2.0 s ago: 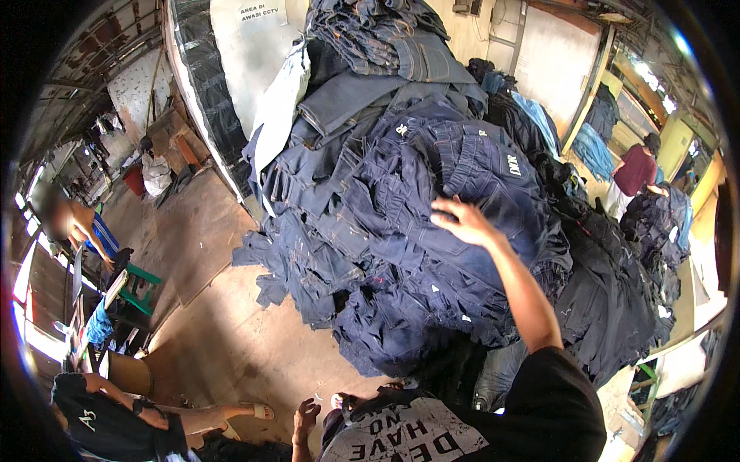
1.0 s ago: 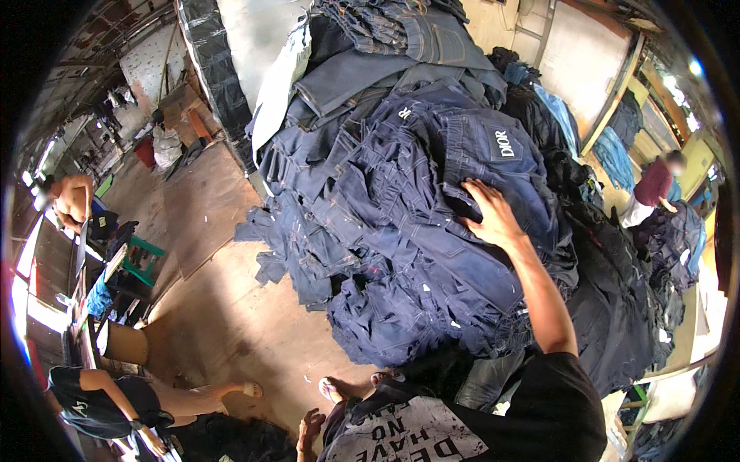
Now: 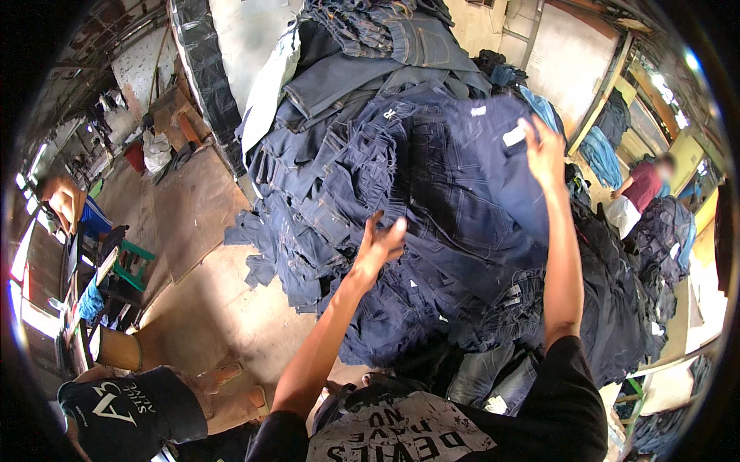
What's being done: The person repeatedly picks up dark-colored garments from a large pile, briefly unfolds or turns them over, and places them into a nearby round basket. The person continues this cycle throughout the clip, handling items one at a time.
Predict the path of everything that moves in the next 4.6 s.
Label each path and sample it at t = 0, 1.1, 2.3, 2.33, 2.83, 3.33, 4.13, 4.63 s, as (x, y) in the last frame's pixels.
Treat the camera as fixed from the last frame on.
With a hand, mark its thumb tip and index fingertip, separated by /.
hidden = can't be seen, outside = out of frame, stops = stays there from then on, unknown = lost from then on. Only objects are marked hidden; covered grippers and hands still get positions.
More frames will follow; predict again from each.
bunch of navy denim shorts: (491, 167) (461, 174) outside outside outside stops
bunch of navy denim shorts: hidden hidden hidden hidden hidden (467, 259) (465, 159) (460, 172)
left hand: (399, 221)/(381, 216) (399, 194)/(413, 197) outside outside outside outside (297, 402)/(293, 395) (301, 335)/(300, 324)
right hand: (525, 120)/(529, 117) (423, 237)/(426, 209) outside/(259, 457) outside outside (358, 424)/(350, 414) (429, 147)/(436, 134) (404, 194)/(410, 173)

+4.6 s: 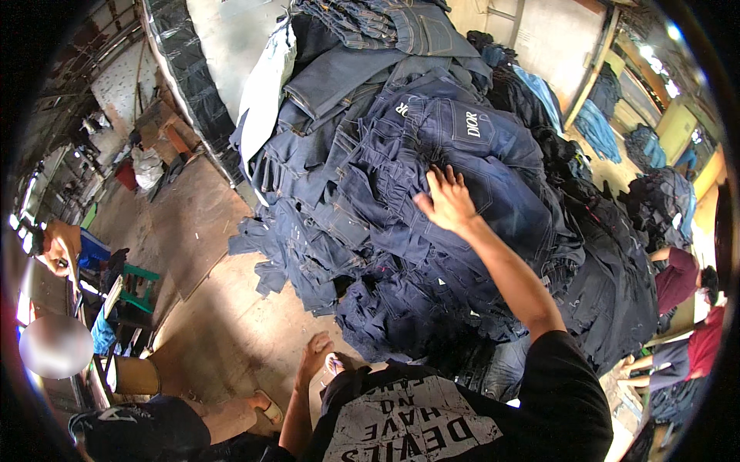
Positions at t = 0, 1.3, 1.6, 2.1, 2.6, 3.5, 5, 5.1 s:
bunch of navy denim shorts: (486, 167) (372, 315) (309, 376) outside outside hidden hidden hidden
left hand: (330, 345)/(326, 334) (293, 339)/(273, 318) (283, 411)/(269, 406) outside outside outside (344, 362)/(338, 350) (345, 360)/(339, 349)
right hand: (428, 193)/(433, 171) (404, 263)/(399, 245) (353, 348)/(346, 323) outside outside (446, 249)/(448, 231) (510, 144)/(514, 129) (525, 122)/(528, 111)

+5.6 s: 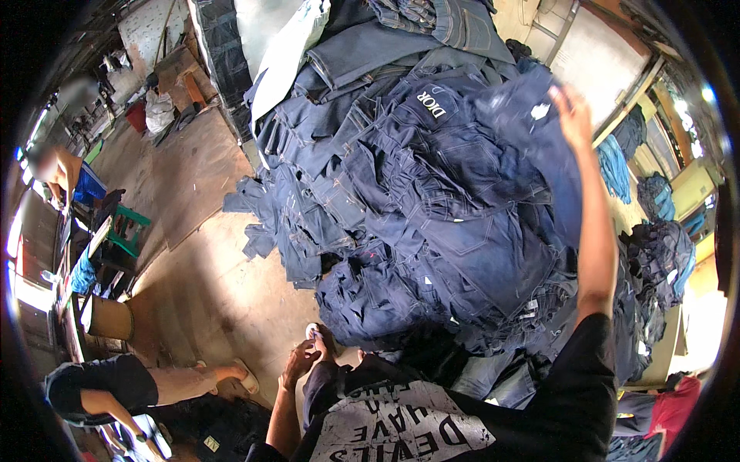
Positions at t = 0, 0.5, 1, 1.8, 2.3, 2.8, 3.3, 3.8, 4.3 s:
bunch of navy denim shorts: (526, 150) (467, 129) (466, 145) outside outside outside stops
left hand: (321, 353)/(315, 340) (329, 361)/(321, 348) (328, 378)/(318, 366) outside outside outside outside (310, 408)/(305, 397) (312, 383)/(305, 371)
right hand: (549, 90)/(560, 85) (463, 179)/(454, 159) (447, 213)/(442, 177) outside/(284, 429) outside outside (387, 355)/(384, 343) (415, 228)/(424, 179) (521, 107)/(523, 92)

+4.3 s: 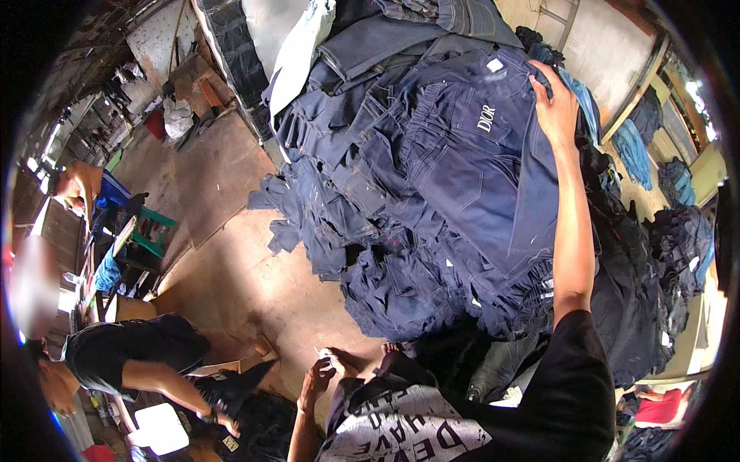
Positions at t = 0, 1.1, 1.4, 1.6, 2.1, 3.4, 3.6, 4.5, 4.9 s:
navy denim shorts with Dior label: (503, 150) (429, 150) (306, 251) (299, 337) (382, 461) outside stops
bunch of navy denim shorts: hidden hidden (515, 192) (515, 192) (515, 192) (515, 192) (521, 179) (515, 170) (522, 178)
left hand: (335, 370)/(328, 359) (304, 270)/(284, 237) (191, 330)/(200, 297) (252, 413)/(240, 397) outside outside/(351, 461) (312, 441)/(302, 435) (333, 385)/(324, 375) (331, 383)/(323, 372)
right hand: (525, 82)/(525, 68) (493, 93)/(470, 81) (348, 202)/(320, 194) (286, 321)/(271, 299) outside (417, 293)/(415, 282) (457, 191)/(460, 161) (468, 174)/(467, 157) (492, 222)/(488, 192)

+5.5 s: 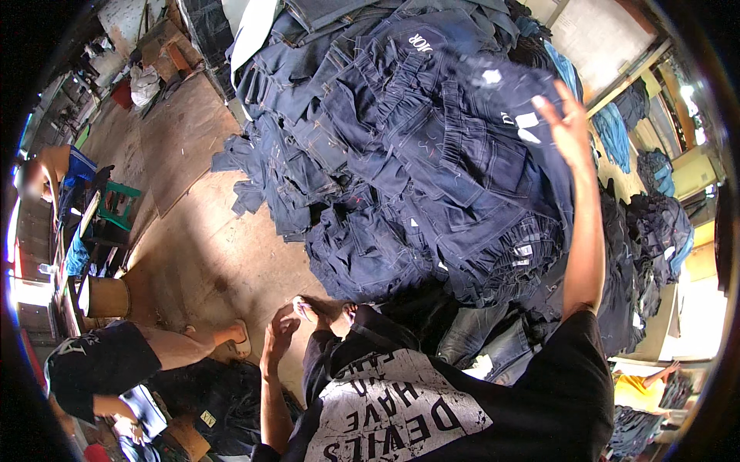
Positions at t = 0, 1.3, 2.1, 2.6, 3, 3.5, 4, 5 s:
bunch of navy denim shorts: (515, 133) outside outside stops
bunch of navy denim shorts: hidden hidden hidden (485, 140) (485, 140) (475, 143) (468, 111) (469, 118)
left hand: (299, 321)/(292, 307) outside outside (373, 438)/(365, 434) (291, 406)/(284, 403) (327, 346)/(320, 335) (307, 318)/(301, 303) (313, 315)/(307, 301)
right hand: (535, 93)/(551, 78) outside outside (336, 333)/(330, 323) (426, 155)/(433, 119) (483, 135)/(488, 129) (398, 108)/(413, 85) (413, 116)/(427, 100)

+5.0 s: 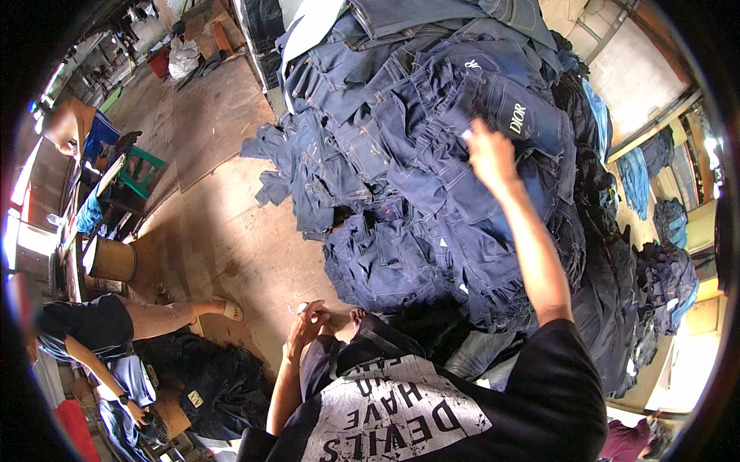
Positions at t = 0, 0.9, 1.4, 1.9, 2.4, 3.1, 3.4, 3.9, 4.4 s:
bunch of navy denim shorts: (509, 150) (492, 166) (320, 331) outside outside outside outside hidden hidden
navy denim shorts with Dior label: hidden hidden hidden hidden hidden hidden (499, 171) (499, 171) (535, 154)
left hand: (328, 317)/(323, 302) (316, 328)/(308, 313) (274, 413)/(244, 392) outside outside outside outside (319, 413)/(312, 406) (286, 333)/(280, 321)
right hand: (461, 141)/(475, 127) (497, 123)/(503, 119) (343, 379)/(306, 278) outside outside (398, 355)/(393, 345) (398, 367)/(395, 355) (432, 198)/(443, 163) (556, 114)/(553, 105)

